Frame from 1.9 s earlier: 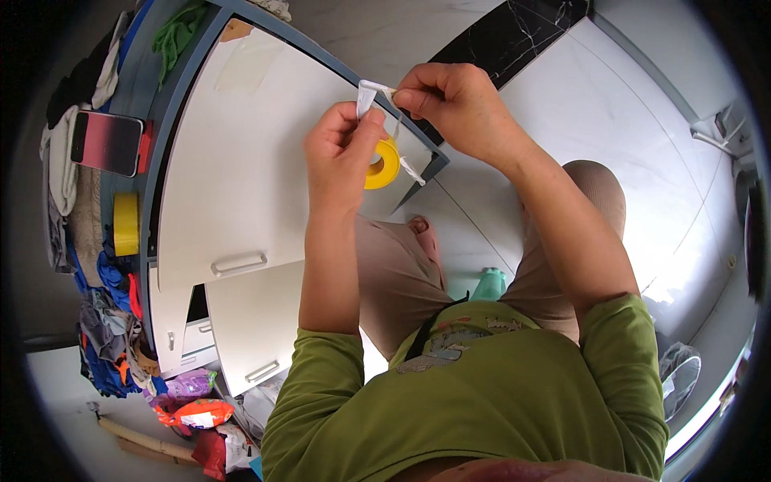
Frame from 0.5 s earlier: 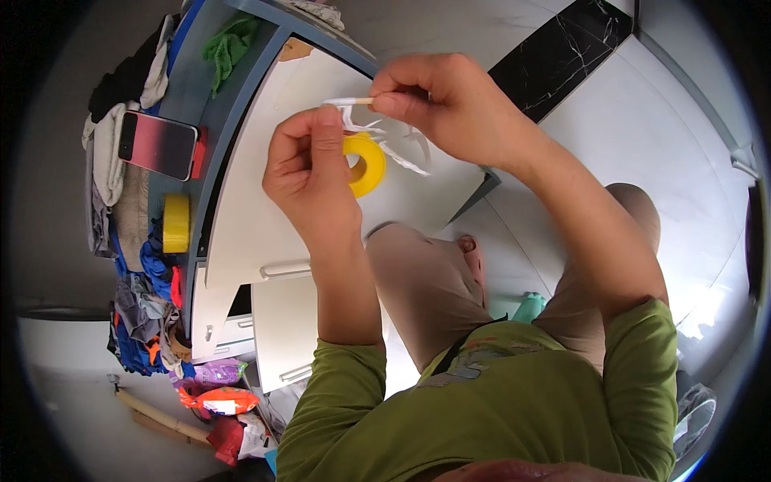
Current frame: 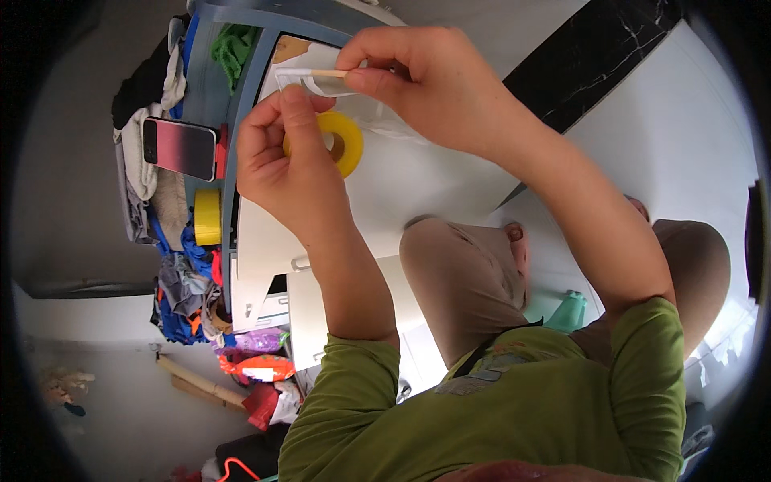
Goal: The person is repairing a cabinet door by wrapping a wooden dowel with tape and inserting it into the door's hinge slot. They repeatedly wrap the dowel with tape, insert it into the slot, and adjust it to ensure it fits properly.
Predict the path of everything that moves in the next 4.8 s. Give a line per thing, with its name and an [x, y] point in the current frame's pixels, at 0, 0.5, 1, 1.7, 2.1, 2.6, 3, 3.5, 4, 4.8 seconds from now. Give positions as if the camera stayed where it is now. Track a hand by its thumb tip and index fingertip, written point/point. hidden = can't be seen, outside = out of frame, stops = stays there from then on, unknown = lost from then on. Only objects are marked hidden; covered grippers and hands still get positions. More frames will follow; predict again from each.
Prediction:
yellow spool of white thread-seal tape: [339, 145] [352, 132] [338, 114] [335, 122] [327, 122] [317, 123] [317, 119] [306, 128] [305, 145] [307, 143]
thin wooden dowel: [337, 74] [338, 65] [331, 60] [323, 49] [299, 47] [319, 60] [313, 71] [329, 67] [319, 79] [322, 59]
left hand: [291, 90]/[294, 95] [308, 86]/[273, 69] [309, 85]/[269, 66] [303, 80]/[268, 68] [291, 62]/[282, 62] [282, 59]/[285, 70] [282, 51]/[287, 67] [278, 61]/[257, 64] [272, 84]/[243, 63] [276, 83]/[241, 58]
right hand: [363, 78]/[364, 78] [354, 74]/[366, 65] [341, 86]/[358, 72] [347, 99]/[357, 79] [324, 109]/[340, 80] [342, 97]/[354, 77] [325, 97]/[337, 87] [355, 101]/[365, 80] [326, 101]/[348, 96] [339, 87]/[354, 76]

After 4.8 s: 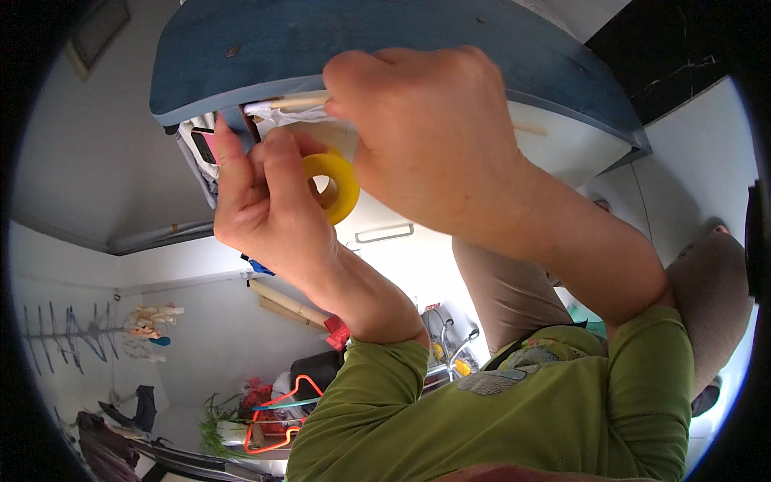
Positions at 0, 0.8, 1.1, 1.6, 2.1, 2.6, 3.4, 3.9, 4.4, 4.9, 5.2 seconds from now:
yellow spool of white thread-seal tape: [328, 188] [323, 191] [329, 190] [333, 192] [369, 237] [420, 265] [490, 232] [471, 219] [420, 226] [370, 180] [373, 184]
thin wooden dowel: [313, 101] [317, 106] [323, 108] [337, 121] [363, 147] [435, 195] [576, 179] [620, 185] [444, 136] [351, 113] [353, 108]
left hand: [276, 135]/[234, 111] [275, 138]/[240, 111] [279, 138]/[240, 108] [287, 139]/[240, 112] [327, 168]/[298, 149] [386, 218]/[386, 206] [464, 181]/[464, 180] [435, 167]/[438, 171] [384, 182]/[354, 167] [326, 145]/[296, 116] [325, 147]/[292, 117]
right hand: [343, 131]/[360, 110] [364, 128]/[366, 114] [367, 131]/[369, 122] [361, 132]/[374, 130] [382, 158]/[392, 151] [450, 209]/[458, 199] [591, 206]/[594, 203] [632, 209]/[629, 221] [474, 163]/[478, 158] [389, 117]/[386, 111] [395, 112]/[391, 109]

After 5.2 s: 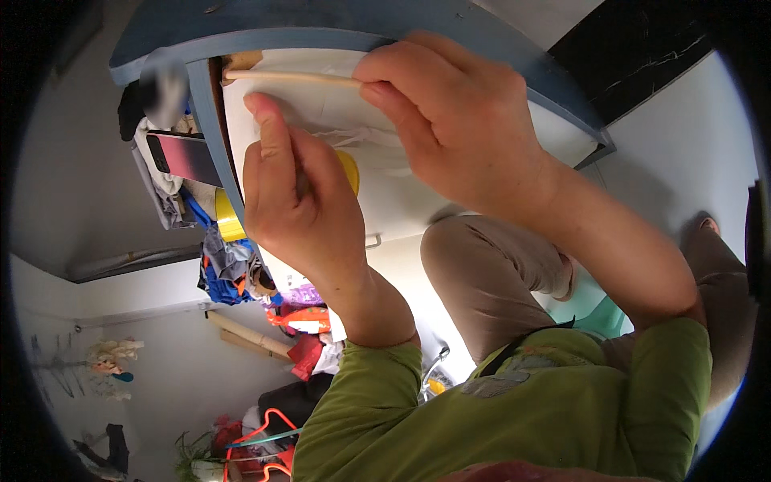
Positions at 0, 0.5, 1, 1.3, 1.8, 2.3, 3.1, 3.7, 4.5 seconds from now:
yellow spool of white thread-seal tape: [347, 175] [350, 176] [353, 177] [350, 178] [343, 188] [342, 190] [290, 183] [286, 177] [310, 223]
thin wooden dowel: [331, 81] [319, 78] [318, 68] [318, 69] [318, 69] [305, 72] [280, 65] [294, 67] [374, 69]
left hand: [292, 134]/[260, 94] [296, 140]/[259, 101] [300, 141]/[260, 101] [296, 142]/[263, 106] [292, 144]/[258, 105] [290, 146]/[259, 109] [236, 125]/[184, 99] [239, 119]/[197, 90] [250, 161]/[190, 127]
right hand: [377, 88]/[374, 82] [364, 85]/[359, 75] [395, 86]/[359, 70] [361, 117]/[376, 84] [348, 119]/[373, 92] [336, 123]/[352, 88] [324, 109]/[348, 83] [334, 102]/[355, 80] [419, 88]/[422, 80]

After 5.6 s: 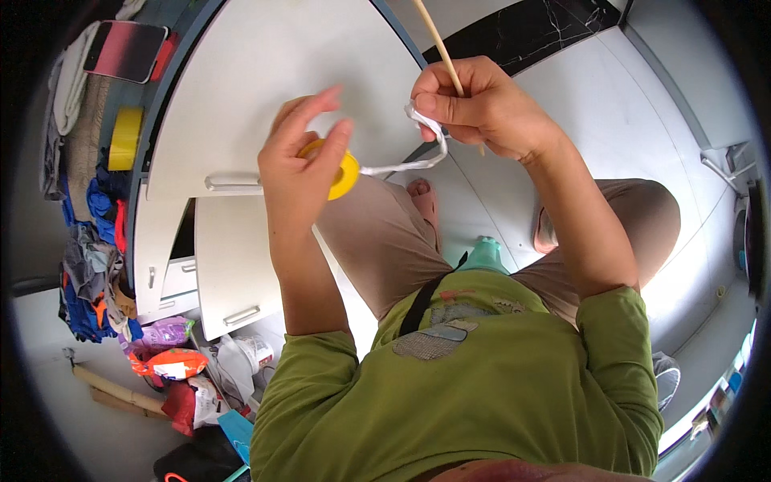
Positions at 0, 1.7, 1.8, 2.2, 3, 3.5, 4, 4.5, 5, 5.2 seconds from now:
yellow spool of white thread-seal tape: [335, 170] [432, 167] [431, 167] [420, 163] [384, 134] [400, 127] [404, 130] [391, 126] [333, 121] [342, 141]
thin wooden dowel: [449, 67] [508, 84] [508, 81] [503, 82] [470, 106] [462, 105] [460, 108] [473, 85] [513, 113] [513, 119]
left hand: [349, 126]/[339, 91] [460, 126]/[461, 120] [461, 128]/[461, 123] [454, 131]/[451, 125] [418, 91]/[419, 81] [424, 75]/[426, 64] [426, 83]/[430, 73] [410, 71]/[413, 59] [317, 57]/[342, 60] [325, 85]/[347, 95]
right hand: [419, 105]/[424, 115] [487, 103]/[487, 118] [488, 103]/[487, 118] [487, 103]/[488, 107] [493, 116]/[487, 111] [479, 115]/[469, 123] [475, 117]/[463, 134] [489, 100]/[479, 108] [524, 118]/[534, 120] [506, 132]/[517, 134]

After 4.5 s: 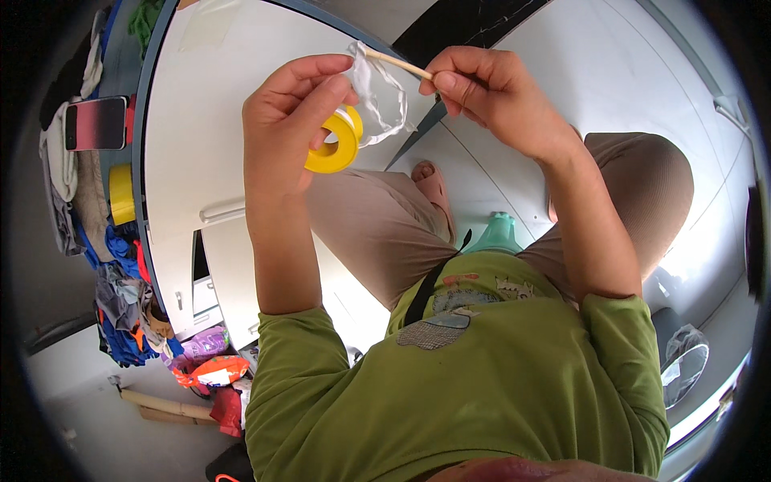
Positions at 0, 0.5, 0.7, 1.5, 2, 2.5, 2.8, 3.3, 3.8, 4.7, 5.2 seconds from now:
yellow spool of white thread-seal tape: [333, 141] [280, 149] [300, 162] [404, 222] [422, 222] [447, 191] [429, 190] [450, 171] [454, 201] [448, 173] [455, 203]
thin wooden dowel: [416, 71] [488, 84] [488, 91] [474, 163] [461, 216] [478, 165] [460, 173] [475, 152] [471, 176] [476, 160] [472, 179]
left hand: [336, 80]/[340, 63] [248, 93]/[269, 90] [271, 112]/[291, 116] [388, 208]/[401, 198] [392, 209]/[404, 183] [429, 216]/[424, 212] [433, 216]/[433, 216] [440, 205]/[447, 207] [431, 179]/[427, 177] [421, 190]/[430, 191] [422, 175]/[429, 184]
right hand: [436, 83]/[429, 94] [501, 87]/[514, 87] [482, 107]/[497, 107] [514, 149]/[521, 148] [438, 227]/[449, 227] [464, 177]/[466, 188] [439, 186]/[447, 181] [445, 168]/[454, 151] [452, 191]/[451, 183] [444, 177]/[454, 150] [460, 194]/[451, 179]

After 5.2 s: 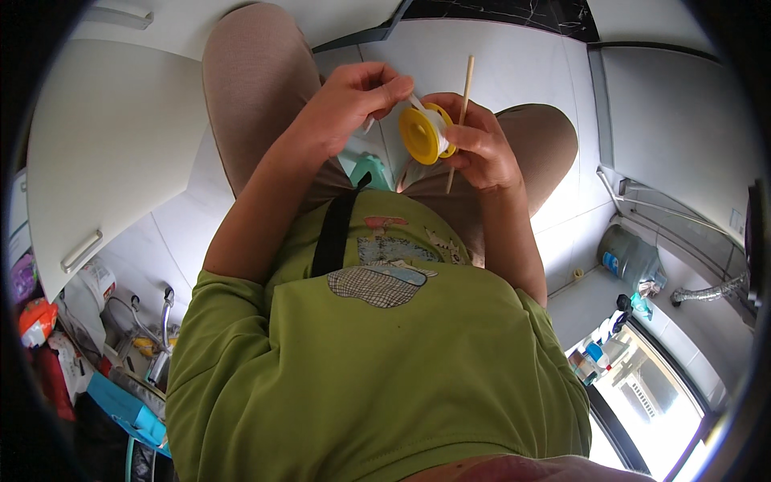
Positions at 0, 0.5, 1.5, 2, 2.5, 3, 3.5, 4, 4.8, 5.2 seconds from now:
yellow spool of white thread-seal tape: [425, 133] [463, 119] [429, 154] [410, 227] [410, 221] [432, 243] [425, 233] [471, 176] [439, 183] hidden
thin wooden dowel: [461, 120] [461, 138] [476, 115] [474, 220] [478, 218] [507, 263] [509, 240] [519, 148] [476, 134] [403, 141]
left hand: [409, 86]/[404, 99] [418, 82]/[433, 98] [384, 115]/[377, 135] [354, 174]/[337, 197] [307, 165]/[307, 184] [334, 135]/[330, 169] [311, 114]/[310, 149] [291, 111]/[309, 135] [350, 139]/[348, 135] [379, 156]/[371, 151]
right hand: [449, 129]/[424, 106] [497, 119]/[440, 91] [468, 158]/[421, 122] [443, 241]/[393, 200] [455, 235]/[390, 185] [455, 268]/[437, 226] [446, 253]/[432, 208] [519, 176]/[469, 146] [433, 152]/[416, 155] [390, 171]/[384, 167]

